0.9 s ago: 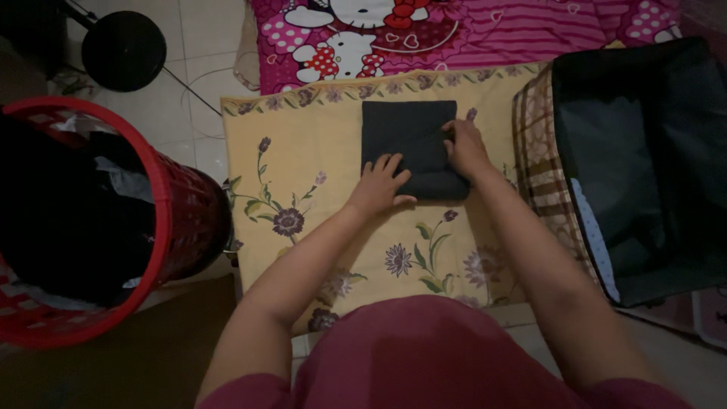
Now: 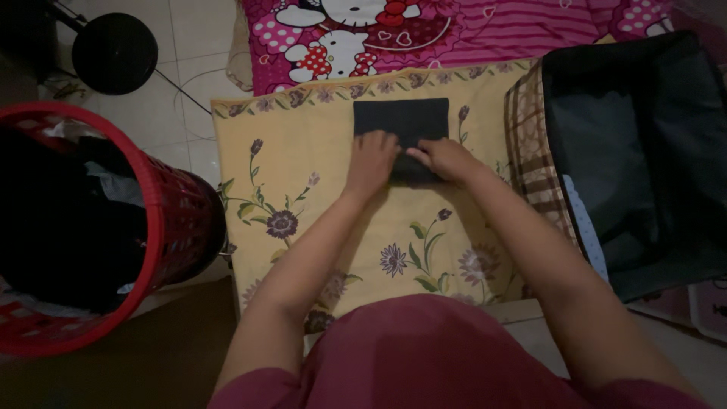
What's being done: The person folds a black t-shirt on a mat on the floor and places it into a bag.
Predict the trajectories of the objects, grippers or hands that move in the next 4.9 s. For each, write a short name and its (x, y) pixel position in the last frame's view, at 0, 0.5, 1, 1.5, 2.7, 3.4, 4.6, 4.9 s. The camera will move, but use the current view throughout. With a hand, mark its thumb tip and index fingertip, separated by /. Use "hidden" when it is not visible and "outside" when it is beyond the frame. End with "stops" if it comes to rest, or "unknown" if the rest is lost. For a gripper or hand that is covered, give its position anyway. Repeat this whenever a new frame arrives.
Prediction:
folded black t-shirt: (402, 139) (402, 134) (402, 126) (408, 121) (559, 101) (553, 116) hidden hidden
black and grey garment: (57, 222) (57, 222) (57, 222) (57, 222) (57, 222) (57, 222) (179, 74) (166, 102)
left hand: (403, 158)/(390, 148) (415, 169)/(400, 149) (409, 138)/(404, 127) (401, 105)/(396, 99) (534, 91)/(525, 74) (539, 84)/(564, 52) (227, 106)/(215, 102) (217, 139)/(198, 145)
right hand: (411, 153)/(424, 152) (410, 153)/(418, 139) (413, 151)/(418, 128) (402, 145)/(409, 103) (567, 114)/(592, 88) (578, 110)/(585, 95) (345, 134)/(345, 105) (264, 183)/(232, 151)

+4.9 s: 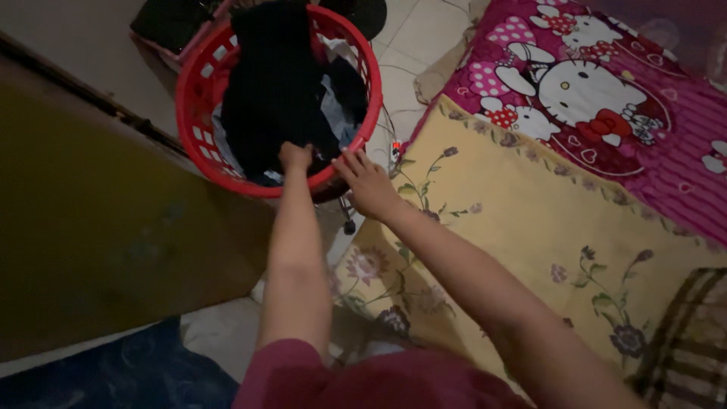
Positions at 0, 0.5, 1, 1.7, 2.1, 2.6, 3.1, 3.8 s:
black and grey garment: (273, 91) (222, 127) (353, 164) (517, 228) (483, 237) (479, 238) (471, 245) (481, 235)
left hand: (310, 138)/(291, 138) (294, 140)/(300, 144) (384, 219)/(353, 192) (417, 192)/(412, 168) (460, 261)/(448, 219) (435, 219)/(434, 217) (459, 240)/(454, 240) (433, 209)/(404, 208)
right hand: (351, 196)/(335, 159) (309, 190)/(321, 153) (431, 183)/(428, 165) (627, 230)/(629, 226) (500, 254)/(501, 242) (525, 241)/(540, 217) (559, 219)/(548, 220) (576, 222)/(584, 212)

